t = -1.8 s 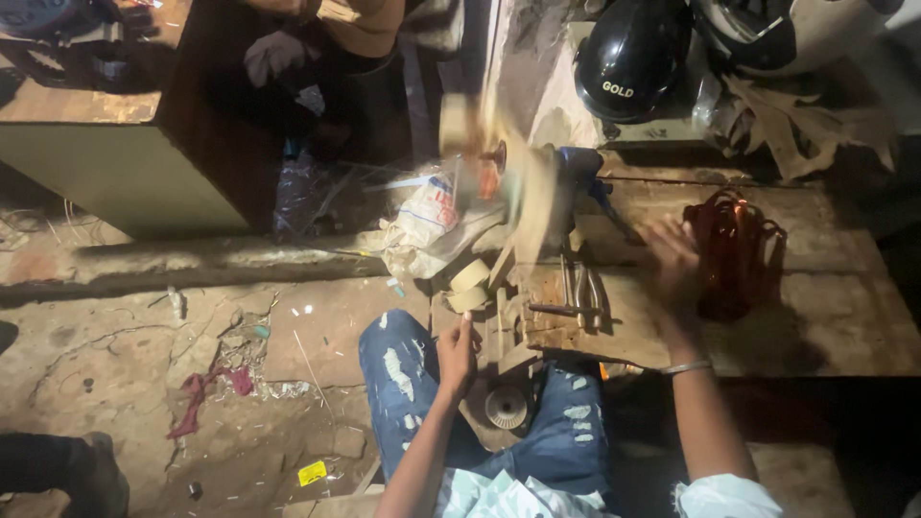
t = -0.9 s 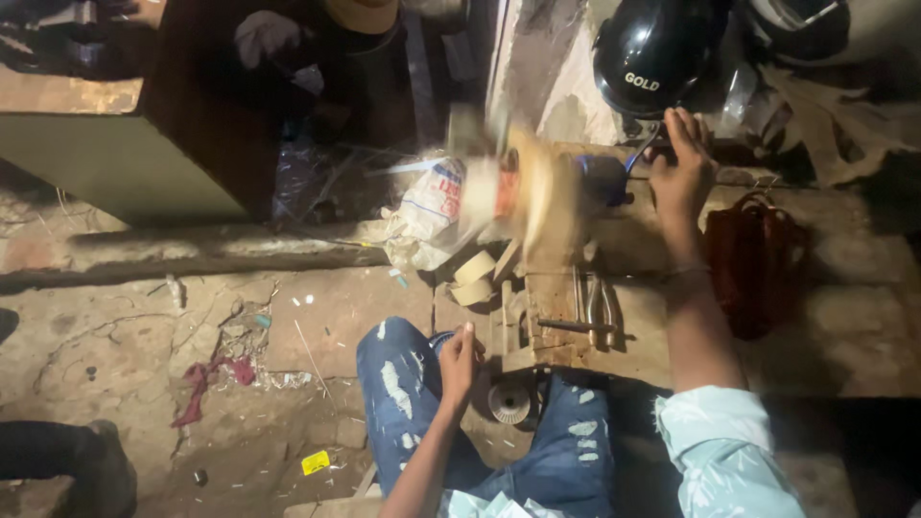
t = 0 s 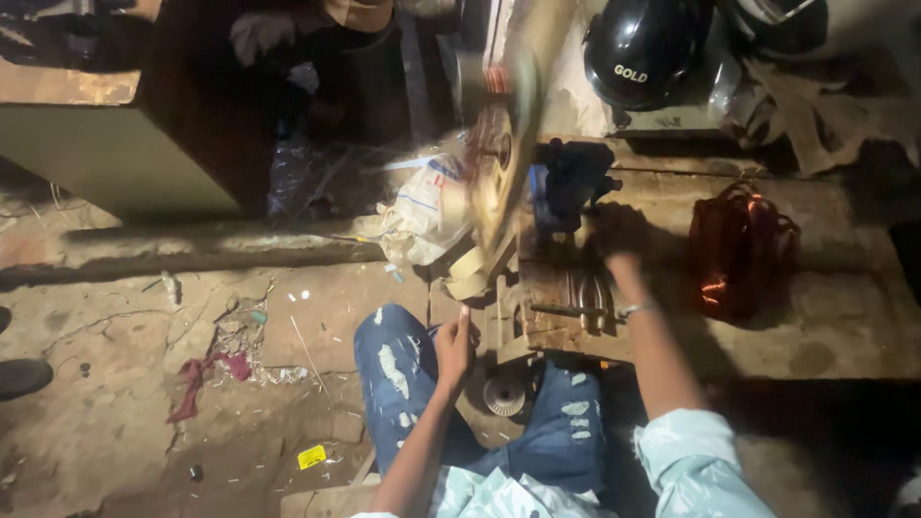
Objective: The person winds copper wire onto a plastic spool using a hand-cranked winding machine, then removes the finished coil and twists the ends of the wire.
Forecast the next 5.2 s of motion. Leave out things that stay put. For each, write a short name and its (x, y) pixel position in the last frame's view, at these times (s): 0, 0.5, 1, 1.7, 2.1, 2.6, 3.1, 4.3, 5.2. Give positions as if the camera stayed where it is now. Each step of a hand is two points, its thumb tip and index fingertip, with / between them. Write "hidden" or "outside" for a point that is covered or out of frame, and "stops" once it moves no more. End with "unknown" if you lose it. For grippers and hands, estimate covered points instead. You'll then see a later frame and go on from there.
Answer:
blue crank handle: (594, 213) (611, 225) (637, 176) (614, 127) (605, 172) (596, 218) (620, 210) (610, 143) (600, 221)
wooden winding arm with plastic spools: (511, 144) (511, 183) (529, 169) (511, 145) (524, 185) (505, 127) (506, 135) (511, 173) (504, 151)
copper wire coil: (485, 129) (473, 157) (494, 153) (473, 132) (480, 165) (473, 131) (469, 131) (472, 156) (467, 136)
right hand: (597, 241)/(606, 220) (635, 252)/(633, 241) (682, 176)/(672, 156) (632, 129)/(628, 105) (604, 182)/(601, 173) (610, 246)/(605, 233) (661, 233)/(650, 217) (620, 148)/(616, 126) (626, 256)/(620, 238)

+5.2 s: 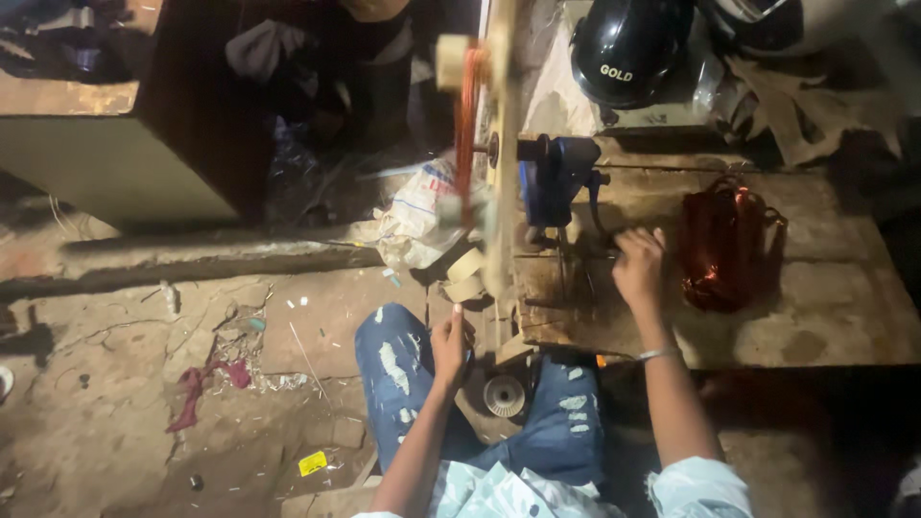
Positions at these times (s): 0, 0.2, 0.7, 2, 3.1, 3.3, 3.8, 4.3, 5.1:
blue crank handle: (597, 219) (605, 212) (628, 171) hidden (631, 166) (631, 144) (607, 132) (611, 156) (619, 203)
wooden winding arm with plastic spools: (502, 151) (507, 121) (519, 147) (520, 184) (506, 122) (519, 179) (528, 170) (514, 182) (520, 166)
copper wire coil: (466, 137) (483, 111) (487, 145) (473, 161) (477, 122) (479, 158) (494, 168) (471, 156) (484, 154)
right hand: (624, 253)/(618, 235) (640, 245)/(629, 225) (675, 178)/(663, 152) (594, 207)/(594, 202) (679, 172)/(664, 147) (667, 144)/(661, 114) (622, 137)/(615, 116) (587, 207)/(598, 207) (663, 222)/(647, 201)

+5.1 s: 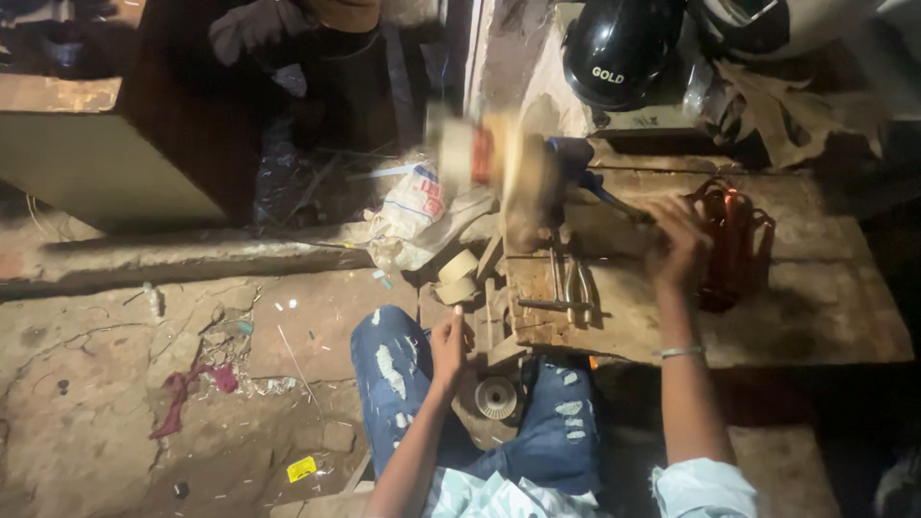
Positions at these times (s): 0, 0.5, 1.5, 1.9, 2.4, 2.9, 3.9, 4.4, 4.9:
blue crank handle: (616, 203) (620, 145) (586, 204) (590, 228) (615, 204) (618, 147) (602, 197) (595, 219) (621, 184)
wooden winding arm with plastic spools: (518, 165) (517, 172) (501, 145) (511, 179) (513, 151) (523, 162) (501, 170) (497, 139) (500, 156)
copper wire coil: (482, 154) (482, 163) (465, 132) (471, 158) (482, 145) (488, 153) (465, 154) (469, 138) (466, 152)
right hand: (659, 222)/(644, 202) (657, 145)/(653, 115) (588, 204)/(584, 194) (604, 250)/(603, 238) (656, 222)/(644, 202) (652, 143)/(652, 115) (588, 208)/(592, 199) (618, 254)/(618, 239) (675, 194)/(663, 170)

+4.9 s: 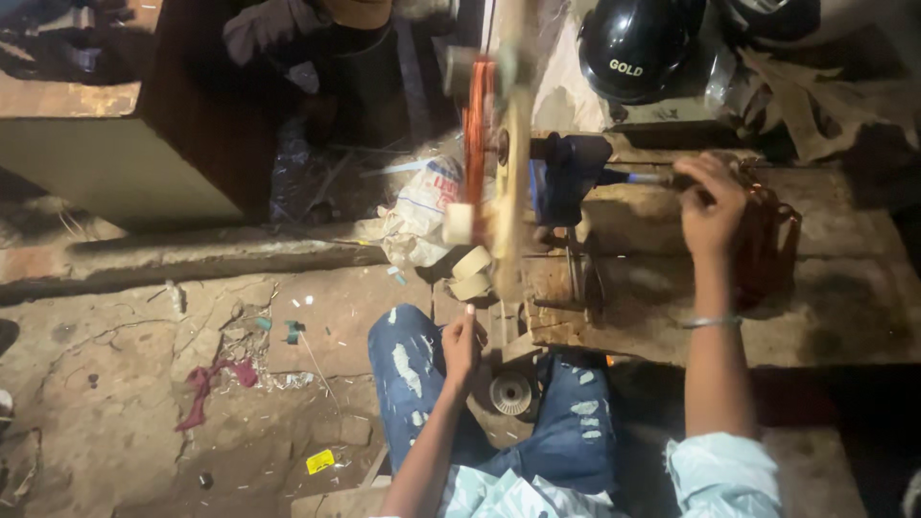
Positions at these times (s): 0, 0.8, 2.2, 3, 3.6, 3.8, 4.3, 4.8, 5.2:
blue crank handle: (636, 178) (612, 130) (622, 196) (616, 126) (598, 192) (596, 202) (618, 208) (635, 153) (613, 130)
wooden winding arm with plastic spools: (511, 151) (523, 119) (509, 120) (520, 177) (512, 137) (511, 131) (529, 162) (509, 137) (509, 143)
copper wire coil: (476, 147) (500, 108) (472, 125) (473, 151) (475, 127) (476, 122) (485, 153) (475, 133) (481, 137)
right hand: (692, 188)/(680, 163) (628, 128)/(621, 110) (671, 218)/(659, 196) (642, 118)/(634, 89) (595, 202)/(596, 194) (600, 227)/(597, 219) (643, 232)/(643, 217) (673, 152)/(677, 120) (630, 129)/(629, 101)

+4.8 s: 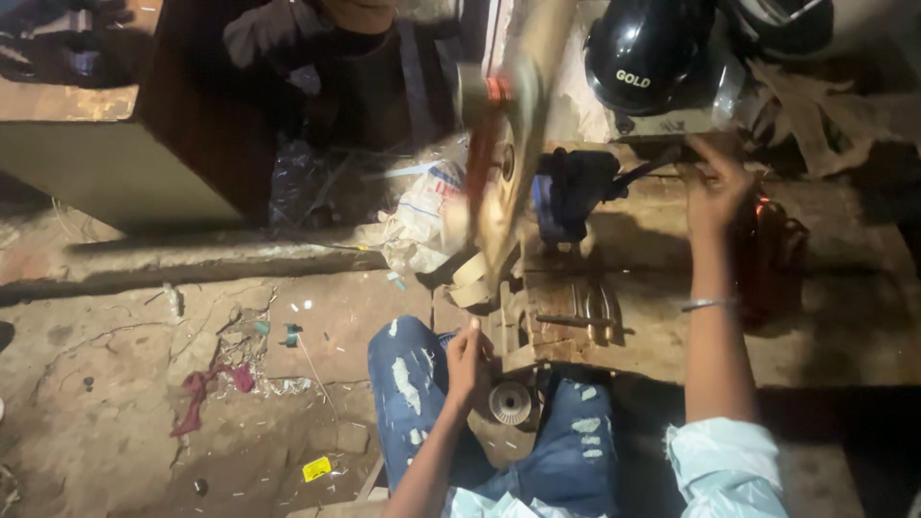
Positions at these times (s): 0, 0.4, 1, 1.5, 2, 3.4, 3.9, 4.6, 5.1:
blue crank handle: (645, 168) (622, 143) (617, 205) stops
wooden winding arm with plastic spools: (518, 151) (517, 155) (517, 172) (532, 181) (553, 178) hidden hidden hidden (546, 149)
copper wire coil: (484, 147) (488, 148) (480, 149) (494, 180) (516, 195) hidden hidden hidden (501, 170)
left hand: (474, 325)/(487, 354) (475, 327)/(488, 350) (477, 320)/(482, 350) (504, 270)/(506, 291) (525, 223)/(542, 182) (500, 171)/(501, 148) (471, 169)/(489, 129) (474, 170)/(482, 145) (483, 183)/(487, 160)
right hand: (684, 168)/(688, 136) (639, 142)/(639, 114) (608, 214)/(615, 206) (596, 254)/(603, 227) (596, 194)/(616, 178) (506, 143)/(517, 145) (497, 144)/(514, 141) (501, 150)/(509, 150) (537, 289)/(556, 282)

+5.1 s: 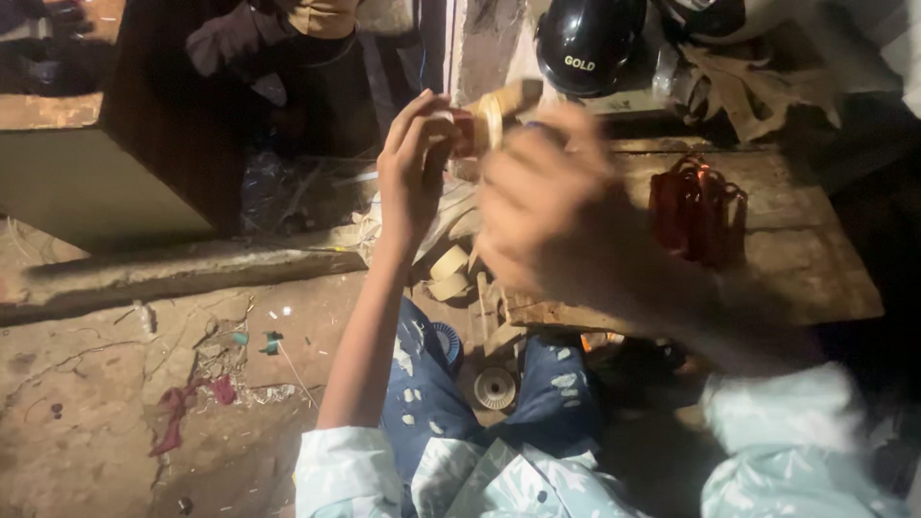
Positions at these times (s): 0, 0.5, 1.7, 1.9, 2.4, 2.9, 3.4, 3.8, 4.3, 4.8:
wooden winding arm with plastic spools: (501, 112) (502, 129) (498, 131) (505, 130) (507, 120) (499, 110) stops
copper wire coil: (462, 135) hidden (464, 129) (472, 138) (451, 134) (451, 134) (414, 165) (486, 271) (503, 293) (510, 299)
left hand: (446, 141)/(448, 116) (457, 115)/(480, 158) (464, 146)/(464, 159) (440, 98)/(438, 100) (506, 42)/(484, 70) (497, 20)/(470, 53) (399, 25)/(404, 78) (467, 216)/(480, 241) (505, 280)/(504, 275) (506, 280)/(505, 270)
right hand: (497, 211)/(513, 205) (564, 270)/(552, 271) (523, 192)/(528, 191) (497, 240)/(501, 237) (456, 212)/(441, 217) (452, 194)/(429, 186) (432, 196)/(425, 188) (495, 267)/(485, 268) (528, 282)/(519, 262) (520, 259)/(525, 266)

